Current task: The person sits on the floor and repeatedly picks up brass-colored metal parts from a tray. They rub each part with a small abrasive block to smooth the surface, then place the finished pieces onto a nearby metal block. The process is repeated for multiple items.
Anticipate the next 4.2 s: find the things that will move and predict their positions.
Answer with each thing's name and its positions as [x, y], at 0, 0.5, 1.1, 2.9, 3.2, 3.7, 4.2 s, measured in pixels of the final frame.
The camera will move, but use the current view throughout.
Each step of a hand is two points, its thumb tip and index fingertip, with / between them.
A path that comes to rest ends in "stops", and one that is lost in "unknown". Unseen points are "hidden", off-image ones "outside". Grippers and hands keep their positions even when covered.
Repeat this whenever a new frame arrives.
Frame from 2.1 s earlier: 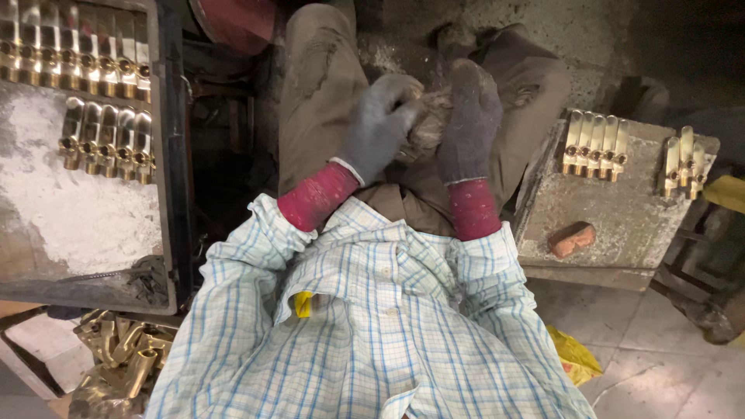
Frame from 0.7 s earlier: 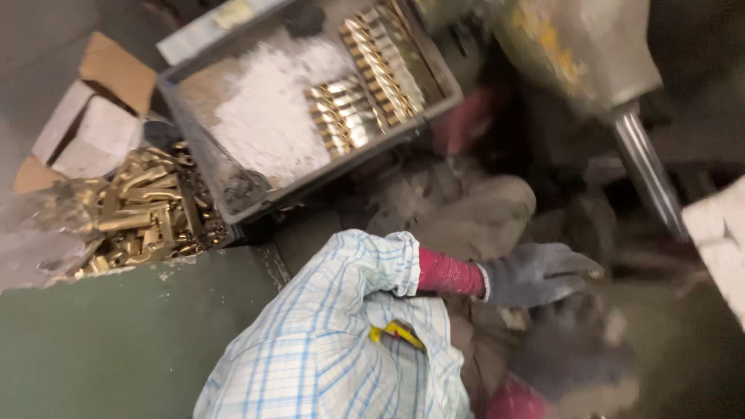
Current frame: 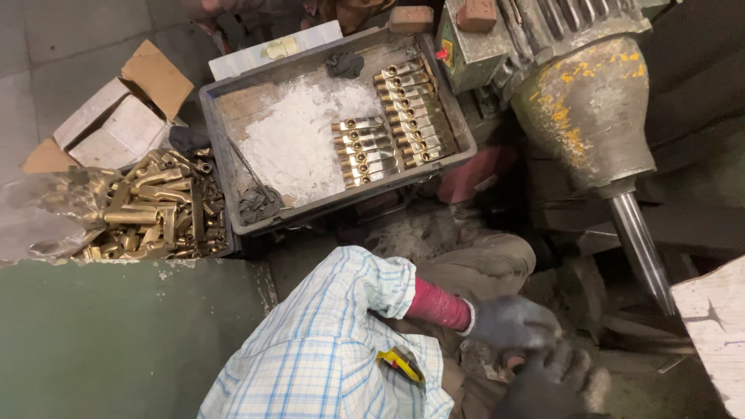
reddish-brown polishing compound bar: hidden hidden hidden outside outside [572, 387] [583, 381]
dirty grey-brown rag: [512, 361] [516, 351] [507, 340] [511, 331] [506, 345] [497, 355] [516, 387]
left hand: [544, 345]/[553, 339] [537, 358]/[535, 359] [526, 343]/[528, 344] [507, 343]/[521, 339] [507, 347]/[514, 341] [521, 349]/[519, 357] [524, 379]/[529, 380]
right hand: [561, 344]/[564, 343] [553, 337]/[558, 338] [567, 373]/[574, 380] outside outside [545, 348]/[564, 344] [546, 375]/[561, 368]

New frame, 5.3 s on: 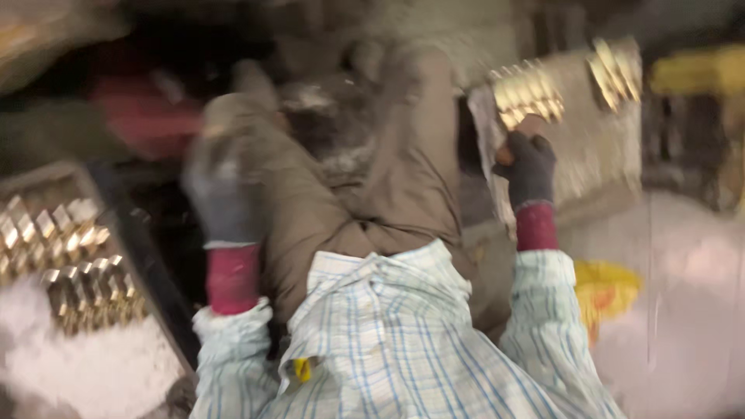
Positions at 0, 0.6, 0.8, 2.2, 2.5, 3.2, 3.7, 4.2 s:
reddish-brown polishing compound bar: [520, 137] [541, 214] stops
brass tap body: [604, 81] [604, 81] [604, 81] [473, 88] [327, 116] [307, 77] [314, 75] [310, 80]
dirty grey-brown rag: [227, 134] [219, 171] [211, 166] [247, 136] [275, 115] [290, 86] [297, 96] hidden
left hand: [234, 150]/[229, 127] [243, 169]/[229, 151] [236, 169]/[225, 150] [256, 142]/[248, 123] [263, 108]/[286, 93] [264, 47]/[278, 51] [265, 64]/[280, 69] [267, 77]/[266, 75]
right hand: [516, 136]/[517, 139] [570, 153]/[610, 152] [593, 117]/[636, 108] [516, 122]/[521, 102] [368, 134]/[363, 105] [330, 94]/[329, 85] [342, 84]/[333, 82] [355, 74]/[335, 80]

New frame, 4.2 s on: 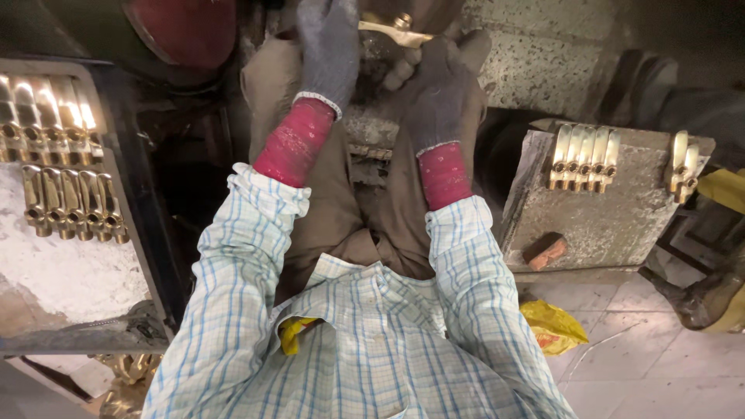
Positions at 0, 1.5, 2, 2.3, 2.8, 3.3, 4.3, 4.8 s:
brass tap body: [395, 31] [393, 71] [443, 150] [422, 143] [430, 53] [433, 24] [425, 14] [422, 14]
dirty grey-brown rag: hidden [357, 95] [280, 138] [305, 101] [381, 70] [406, 50] [403, 41] [405, 39]
left hand: [350, 9]/[348, 6] [354, 54]/[365, 56] [309, 154]/[290, 110] [317, 107]/[325, 80] [386, 39]/[397, 42] [395, 17]/[403, 23] outside/[407, 11] outside/[409, 16]
right hand: [450, 45]/[426, 44] [423, 89]/[416, 73] [421, 195]/[425, 191] [435, 188]/[429, 185] [475, 35]/[463, 53] outside/[456, 6] [466, 3]/[467, 13] [468, 5]/outside

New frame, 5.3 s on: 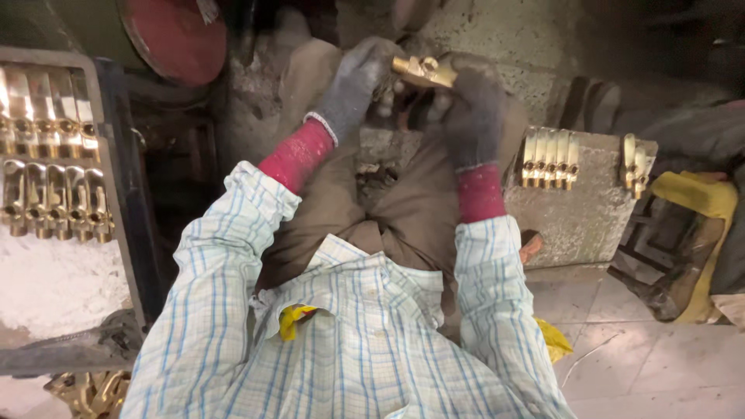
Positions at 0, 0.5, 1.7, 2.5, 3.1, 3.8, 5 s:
brass tap body: [424, 71] [423, 51] [408, 116] [425, 57] [422, 51] [412, 38] [421, 71]
dirty grey-brown rag: [388, 79] [393, 71] [362, 100] [400, 65] [400, 66] [388, 58] [385, 68]
left hand: [380, 48]/[397, 56] [385, 38]/[395, 46] [365, 62]/[386, 73] [395, 31]/[421, 47] [396, 22]/[416, 37] [387, 35]/[392, 34] [380, 35]/[398, 40]
right hand: [457, 73]/[454, 72] [460, 32]/[447, 36] [419, 152]/[441, 123] [424, 69]/[422, 66] [419, 62]/[422, 64] [414, 51]/[420, 57] [437, 98]/[447, 73]

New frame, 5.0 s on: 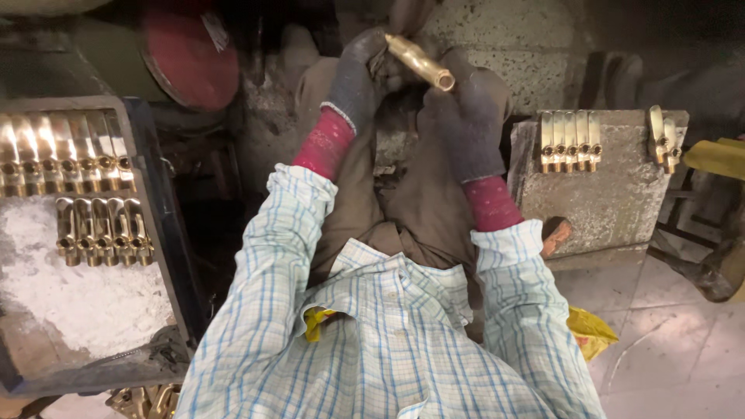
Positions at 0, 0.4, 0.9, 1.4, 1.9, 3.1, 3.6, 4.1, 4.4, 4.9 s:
brass tap body: [419, 63] [418, 48] [417, 47] [425, 51] [419, 48] [403, 37] [388, 119] [399, 66] [401, 45] [389, 49]
dirty grey-brown rag: [385, 65] [396, 66] [399, 67] [405, 67] [400, 64] [386, 59] [327, 109] [348, 86] [368, 70] [360, 75]
left hand: [377, 34]/[395, 37] [378, 31]/[394, 39] [377, 28]/[399, 29] [386, 28]/[408, 34] [380, 20]/[400, 31] [364, 26]/[374, 24] [339, 125]/[335, 86] [346, 54]/[359, 54] [351, 39]/[363, 38] [347, 39]/[358, 44]
right hand: [436, 87]/[444, 61] [432, 60]/[443, 34] [429, 60]/[435, 37] [436, 59]/[443, 49] [441, 56]/[435, 52] [422, 40]/[411, 45] [426, 133]/[421, 112] [431, 69]/[420, 63] [436, 36]/[431, 20] [426, 38]/[426, 29]

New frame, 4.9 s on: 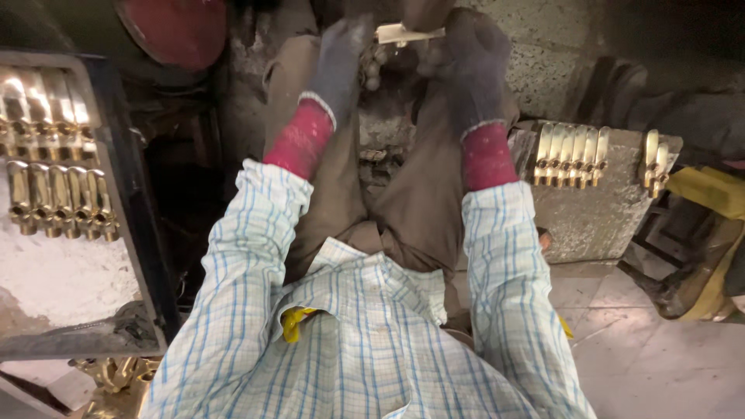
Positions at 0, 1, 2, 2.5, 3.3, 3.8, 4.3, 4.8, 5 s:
brass tap body: [410, 34] [418, 35] [403, 30] [446, 79] [438, 113] [429, 44] [441, 16] [433, 21] [428, 27]
dirty grey-brown rag: [375, 58] [378, 47] [369, 45] [386, 70] [417, 84] [406, 42] [424, 20] [411, 26] [406, 29]
left hand: [365, 18]/[375, 23] [379, 23]/[380, 16] [364, 11]/[367, 24] [386, 75]/[396, 64] [428, 61]/[437, 53] [409, 5]/[421, 24] outside outside/[420, 2] outside
right hand: [452, 27]/[454, 17] [422, 58]/[434, 42] [427, 54]/[433, 34] [406, 111]/[430, 84] [370, 165]/[369, 161] [417, 67]/[424, 53] [422, 24]/[429, 17] outside/[416, 17] [418, 42]/[424, 33]

